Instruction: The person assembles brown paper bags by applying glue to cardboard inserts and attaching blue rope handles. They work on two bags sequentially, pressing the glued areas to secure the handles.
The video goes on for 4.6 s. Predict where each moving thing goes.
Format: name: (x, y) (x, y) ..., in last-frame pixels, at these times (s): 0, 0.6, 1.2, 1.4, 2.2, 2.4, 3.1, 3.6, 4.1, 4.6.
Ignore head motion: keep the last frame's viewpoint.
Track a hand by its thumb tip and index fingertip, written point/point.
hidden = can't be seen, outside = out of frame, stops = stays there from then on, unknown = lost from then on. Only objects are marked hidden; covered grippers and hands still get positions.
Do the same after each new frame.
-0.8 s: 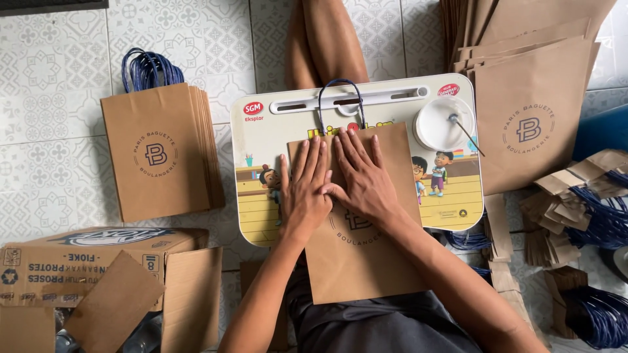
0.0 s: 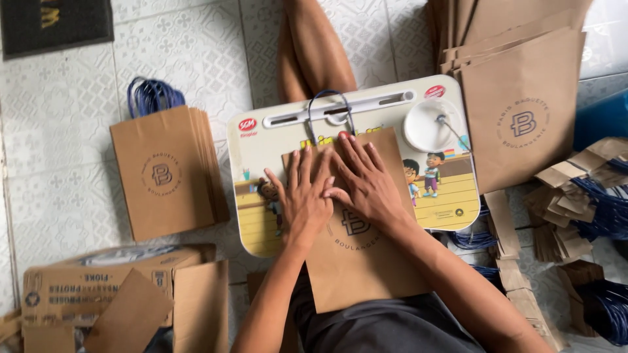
brown paper bag with blue rope handles: (355, 220) (354, 222) (354, 222) (353, 223) (353, 229) (353, 231) stops
left hand: (331, 180)/(325, 153) (333, 180)/(325, 153) (315, 193)/(302, 172) (323, 171)/(309, 143) (327, 190)/(315, 160) (328, 193)/(312, 150) (332, 186)/(325, 186) (321, 190)/(315, 181) (314, 192)/(312, 177) (306, 189)/(300, 171)
right hand: (321, 196)/(333, 147) (336, 189)/(348, 145) (369, 194)/(382, 163) (354, 172)/(365, 136) (373, 173)/(372, 153) (377, 183)/(376, 151) (368, 178)/(373, 173) (374, 174)/(375, 166) (379, 168)/(379, 165) (382, 167)/(382, 163)

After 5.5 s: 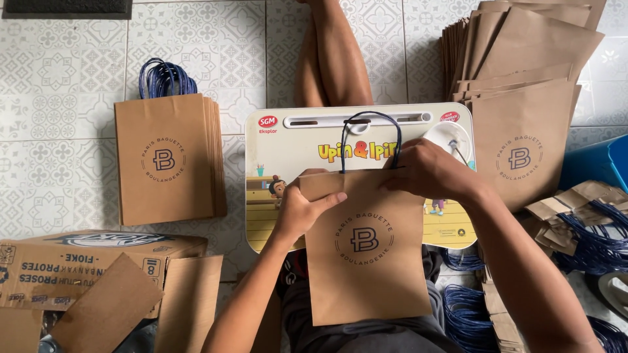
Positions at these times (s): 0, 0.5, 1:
left hand: (343, 197)/(328, 176) (342, 199)/(327, 181) (290, 237)/(318, 207)
right hand: (379, 186)/(395, 184) (390, 184)/(394, 181) (423, 155)/(423, 157)

